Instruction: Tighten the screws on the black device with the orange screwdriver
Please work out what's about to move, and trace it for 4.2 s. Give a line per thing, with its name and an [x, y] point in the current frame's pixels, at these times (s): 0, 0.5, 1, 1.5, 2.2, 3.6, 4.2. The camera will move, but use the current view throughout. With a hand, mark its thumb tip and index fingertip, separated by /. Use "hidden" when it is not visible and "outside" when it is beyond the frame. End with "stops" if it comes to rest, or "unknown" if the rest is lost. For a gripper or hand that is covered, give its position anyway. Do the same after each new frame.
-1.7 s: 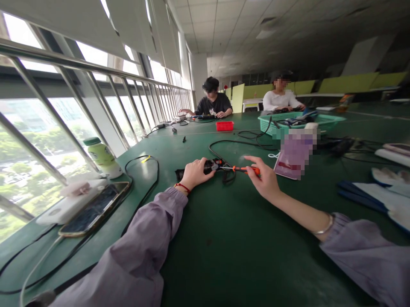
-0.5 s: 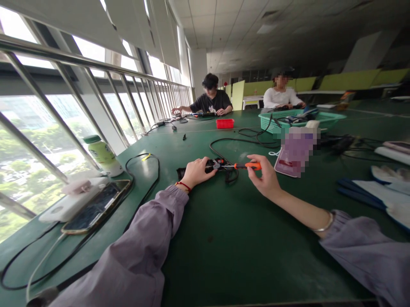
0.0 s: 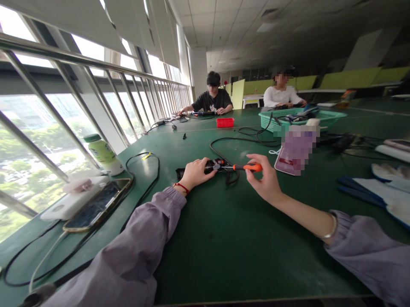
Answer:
right hand: [247, 171]/[246, 159] [243, 175]/[240, 175] [244, 174]/[241, 174] [243, 174]/[242, 174] [246, 172]/[245, 171] [244, 172]/[247, 167] [245, 170]/[248, 168]

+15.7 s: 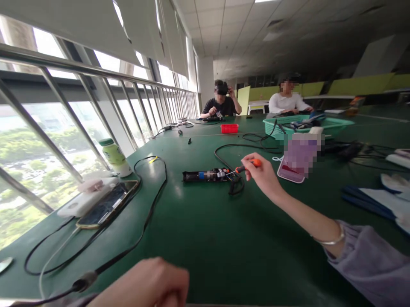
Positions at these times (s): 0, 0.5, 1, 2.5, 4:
orange screwdriver: [247, 166] [248, 172] [254, 177] [256, 178] [258, 177]
left hand: [179, 263]/[180, 277] [212, 176]/[207, 168] [213, 181]/[209, 177] [214, 181]/[209, 177] [219, 183]/[214, 179]
right hand: [242, 162]/[243, 165] [247, 170]/[250, 165] [250, 170]/[252, 170] [251, 170]/[254, 171] [255, 169]/[256, 176]

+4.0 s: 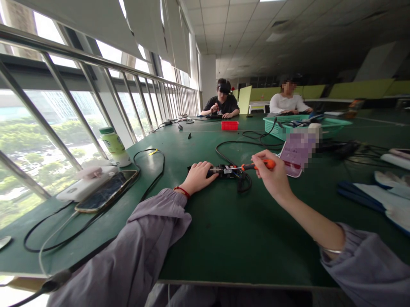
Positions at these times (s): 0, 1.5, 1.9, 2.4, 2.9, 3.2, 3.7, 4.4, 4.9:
right hand: [253, 158]/[254, 165] [249, 165]/[255, 152] [247, 166]/[253, 152] [246, 166]/[253, 152] [246, 165]/[248, 160] [246, 167]/[251, 154] [245, 167]/[247, 162] [244, 170]/[248, 155] [245, 170]/[248, 156]

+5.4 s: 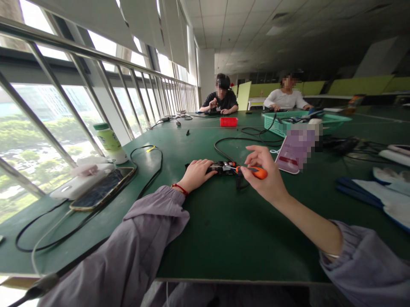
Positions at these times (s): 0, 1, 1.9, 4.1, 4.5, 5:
orange screwdriver: [250, 171] [229, 193] [240, 167] [245, 166] stops
black cylindrical corded device: [212, 168] [163, 161] [163, 152] [218, 176] stops
left hand: [217, 172]/[214, 166] [170, 162]/[161, 164] [171, 152]/[167, 147] unknown
right hand: [243, 169]/[245, 153] [229, 206]/[222, 197] [234, 177]/[230, 169] [239, 172]/[237, 167] stops

